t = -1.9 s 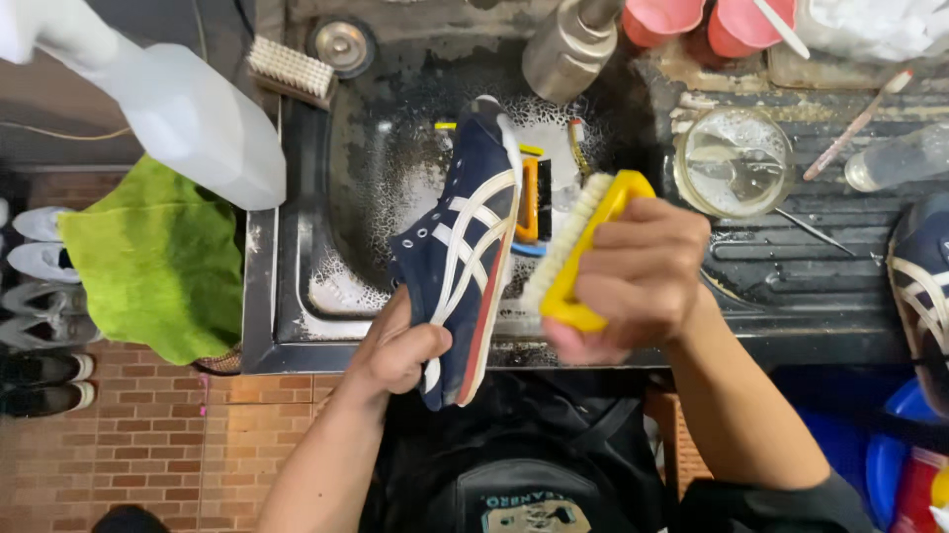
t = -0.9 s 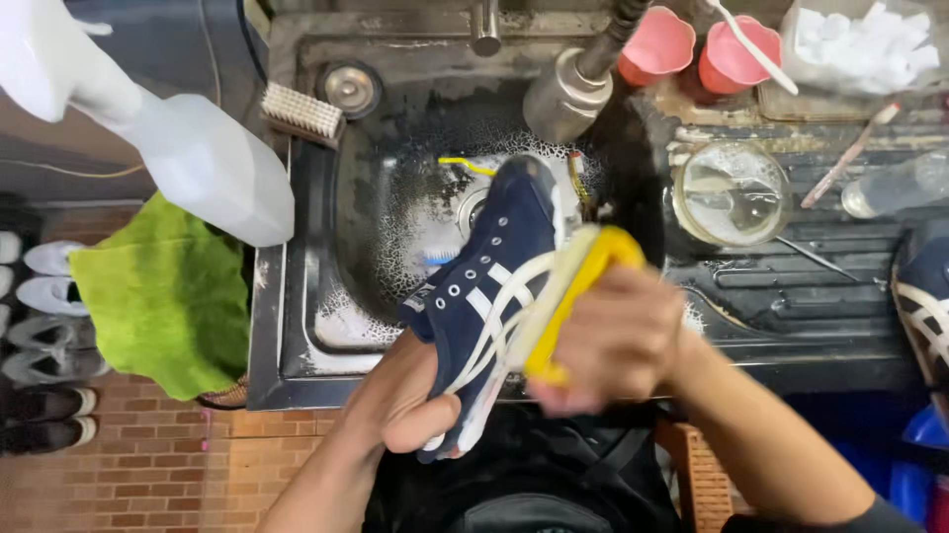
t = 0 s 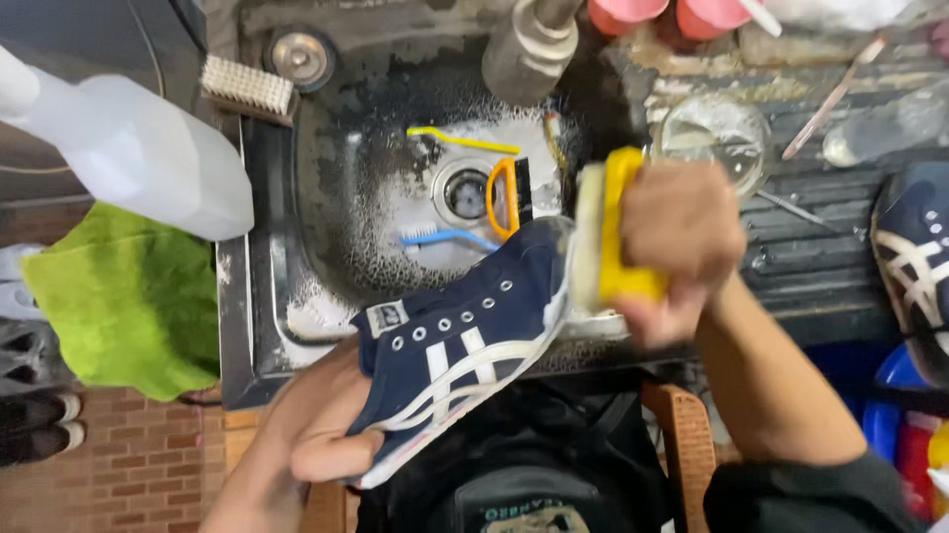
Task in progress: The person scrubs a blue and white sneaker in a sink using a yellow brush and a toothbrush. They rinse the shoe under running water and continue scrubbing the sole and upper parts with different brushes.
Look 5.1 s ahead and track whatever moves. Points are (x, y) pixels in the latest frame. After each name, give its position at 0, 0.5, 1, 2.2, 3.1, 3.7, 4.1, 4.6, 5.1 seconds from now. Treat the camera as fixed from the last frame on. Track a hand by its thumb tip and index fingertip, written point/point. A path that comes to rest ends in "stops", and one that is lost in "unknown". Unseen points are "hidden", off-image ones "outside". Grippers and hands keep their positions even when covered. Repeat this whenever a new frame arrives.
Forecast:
navy and white sneaker: (460, 352) (469, 367) (453, 331) (408, 235) (211, 331) (291, 276) (376, 269) (363, 290) (341, 256)
yellow scrub brush: (611, 230) (629, 229) (655, 242) (589, 304) (415, 256) (455, 246) stops
yellow toothbrush with red-tipped bristles: (556, 145) (556, 145) (556, 145) (556, 145) (556, 145) (533, 144) (521, 144) (394, 33) (452, 115)
left hand: (374, 446)/(443, 372) (373, 445)/(434, 394) (441, 311)/(435, 298) (474, 310)/(495, 276) (342, 419)/(278, 340) (253, 373)/(264, 273) (252, 346)/(312, 259) (261, 365)/(332, 270) (443, 378)/(387, 296)
right hand: (620, 300)/(658, 291) (638, 298)/(679, 284) (706, 237)/(662, 247) (629, 315)/(611, 345) (429, 266)/(433, 257) (558, 145)/(559, 147) (532, 114)/(534, 123) (440, 83)/outside (478, 113)/(469, 142)

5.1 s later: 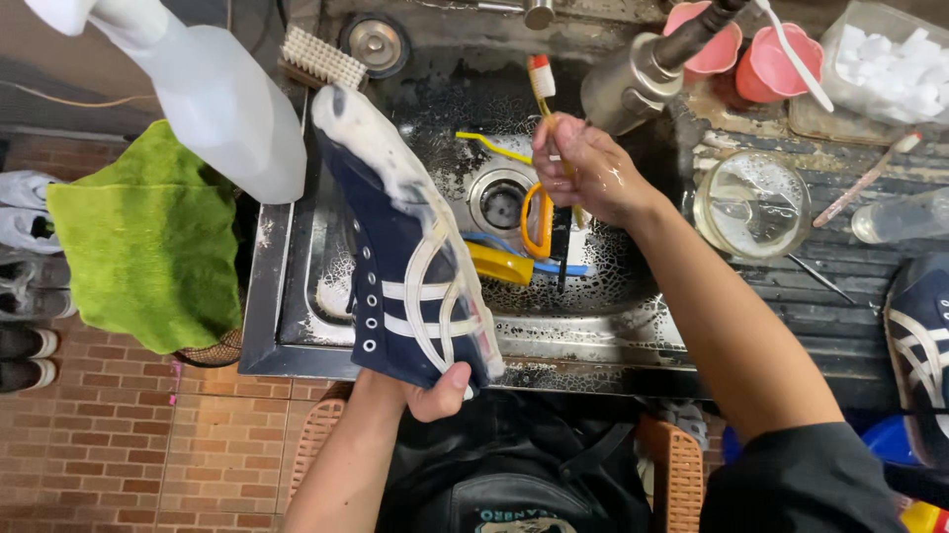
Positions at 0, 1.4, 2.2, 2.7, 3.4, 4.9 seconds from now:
navy and white sneaker: (408, 244) (398, 103) (420, 100) (455, 116) (505, 149) (536, 178)
yellow toothbrush with red-tipped bristles: (553, 130) (546, 116) (513, 88) (783, 195) (584, 259) (565, 252)
left hand: (481, 382)/(450, 292) (473, 253)/(471, 186) (373, 198)/(392, 128) (423, 211)/(437, 168) (440, 211)/(486, 157) (472, 221)/(513, 185)
right hand: (557, 132)/(538, 157) (546, 156)/(523, 131) (546, 77)/(568, 103) (815, 218)/(843, 227) (607, 245)/(625, 253) (592, 248)/(609, 253)

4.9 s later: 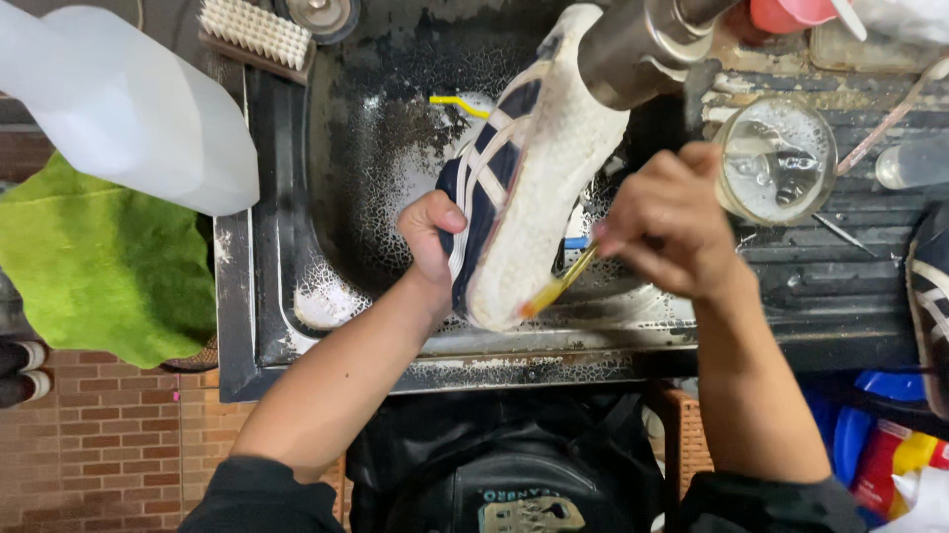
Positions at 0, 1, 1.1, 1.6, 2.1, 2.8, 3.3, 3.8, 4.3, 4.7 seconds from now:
navy and white sneaker: (531, 170) (470, 139) (458, 146) (482, 156) (516, 249) (540, 287) (536, 299) (530, 281) (531, 272) (515, 275)
yellow toothbrush with red-tipped bristles: (575, 269) (601, 303) (622, 306) (625, 303) (607, 298) (578, 336) (625, 233) (579, 317) (550, 406) (613, 243)
left hand: (459, 230)/(505, 181) (445, 285)/(465, 168) (443, 279)/(457, 168) (455, 295)/(466, 167) (455, 344)/(504, 243) (466, 354)/(516, 274) (460, 367)/(516, 300) (451, 348)/(505, 278) (455, 343)/(505, 275) (436, 365)/(485, 265)
right hand: (605, 256)/(624, 254) (632, 314)/(633, 321) (636, 312)/(639, 321) (641, 304)/(646, 306) (633, 296)/(642, 295) (623, 265)/(655, 294) (640, 227)/(674, 259) (605, 274)/(606, 321) (568, 369)/(612, 362) (622, 253)/(644, 284)

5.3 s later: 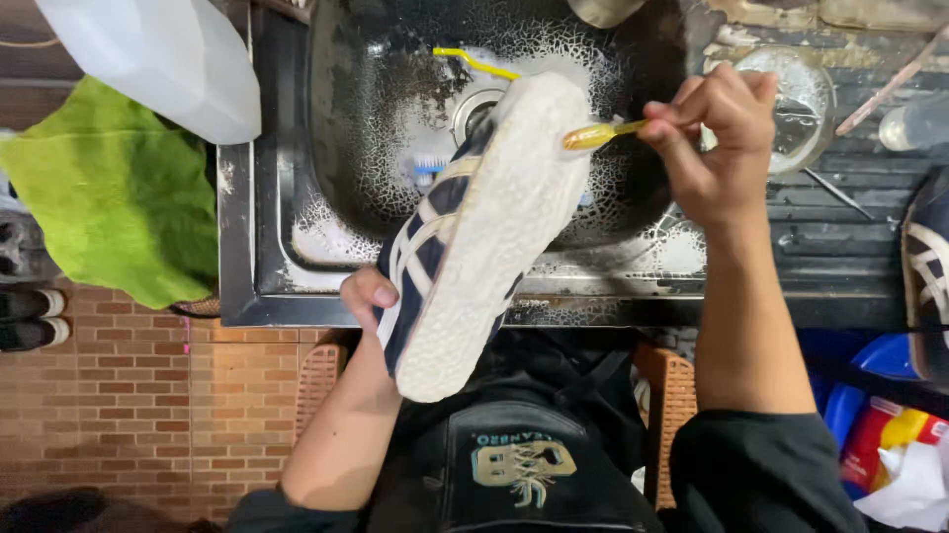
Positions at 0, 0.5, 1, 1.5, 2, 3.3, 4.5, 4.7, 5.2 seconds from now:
navy and white sneaker: (482, 237) (482, 252) (483, 252) (486, 262) (497, 280) (505, 279) (480, 272) (487, 273) (491, 257)
yellow toothbrush with red-tipped bristles: (623, 129) (649, 153) (673, 143) (613, 198) (585, 254) (572, 274) (605, 217) (643, 179) (670, 138)
left hand: (390, 307)/(460, 227) (375, 306)/(445, 265) (368, 289)/(452, 240) (385, 311)/(448, 255) (398, 305)/(460, 285) (405, 314)/(477, 274) (374, 336)/(443, 316) (389, 319)/(450, 308) (379, 299)/(454, 260)
right hand: (633, 140)/(662, 172) (651, 164)/(674, 177) (672, 153)/(696, 162) (641, 178)/(660, 174) (649, 175)/(662, 216) (639, 203)/(659, 237) (645, 206)/(665, 214) (664, 190)/(683, 208) (682, 157)/(699, 185)

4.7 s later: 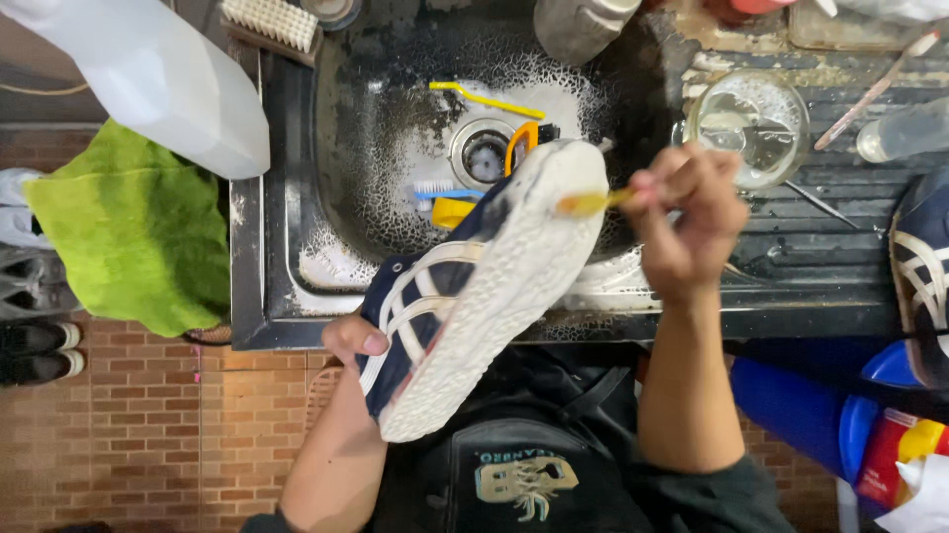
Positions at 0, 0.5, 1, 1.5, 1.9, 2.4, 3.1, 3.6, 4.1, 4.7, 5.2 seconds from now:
navy and white sneaker: (477, 289) (481, 273) (499, 235) (491, 231) (492, 227) (495, 220) (513, 226) (524, 289) (522, 310) (417, 196) (452, 96)
yellow toothbrush with red-tipped bristles: hidden hidden (583, 217) (517, 316) (501, 262) (503, 268) (514, 303) hidden hidden (576, 150) (510, 151)
left hand: (386, 335)/(442, 322) (376, 316)/(446, 277) (408, 314)/(467, 239) (412, 312)/(467, 229) (417, 285)/(467, 230) (464, 318)/(502, 264) (475, 332)/(506, 274) (439, 375)/(485, 337) (426, 409)/(481, 375) (414, 296)/(432, 265) (500, 176)/(498, 134)
right hand: (633, 206)/(654, 222) (650, 176)/(669, 201) (586, 218)/(620, 240) (553, 275)/(585, 286) (558, 232)/(577, 239) (552, 259)/(580, 266) (582, 258)/(587, 284) (687, 214)/(700, 206) (708, 171)/(747, 178) (611, 187)/(616, 170) (598, 153)/(604, 155)

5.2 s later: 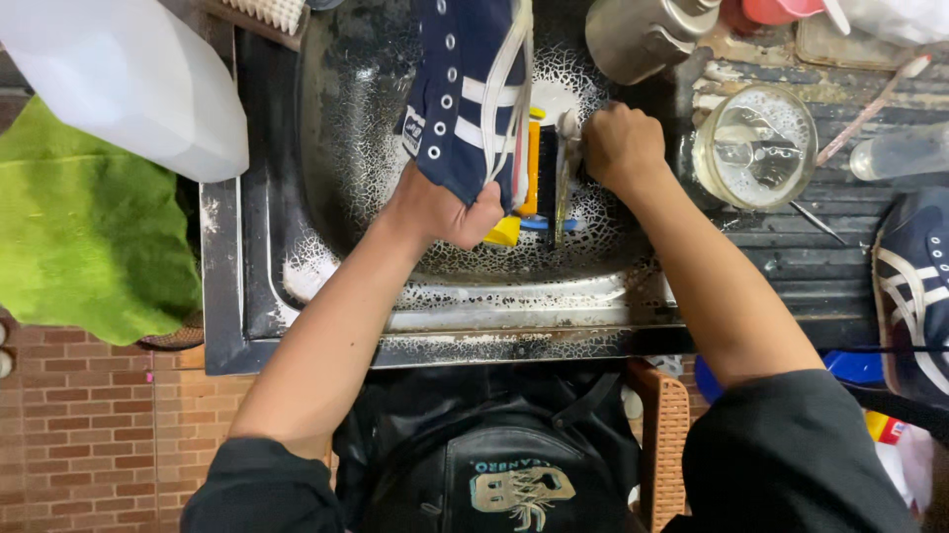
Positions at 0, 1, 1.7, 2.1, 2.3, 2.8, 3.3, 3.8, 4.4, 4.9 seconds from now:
navy and white sneaker: (472, 96) (461, 89) (503, 136) (497, 164) (500, 171) (496, 171) (509, 181) (510, 191) (519, 201) (529, 210)
small white sponge piece: hidden hidden hidden hidden (511, 244) (486, 249) (471, 291) (505, 250) (534, 234) (639, 174)
left hand: (522, 190)/(520, 142) (512, 205)/(509, 144) (492, 220)/(519, 186) (477, 214)/(475, 224) (470, 215)/(471, 228) (475, 227)/(466, 239) (475, 232)/(483, 237) (474, 239)/(474, 247) (473, 251)/(473, 254) (471, 272)/(482, 272)
right hand: (601, 154)/(607, 157) (592, 161)/(593, 155) (767, 157)/(747, 152) (583, 206)/(570, 218) (519, 241)/(511, 256) (500, 267)/(484, 264) (478, 286)/(480, 286) (526, 252)/(524, 243) (548, 234)/(545, 237) (644, 164)/(644, 178)

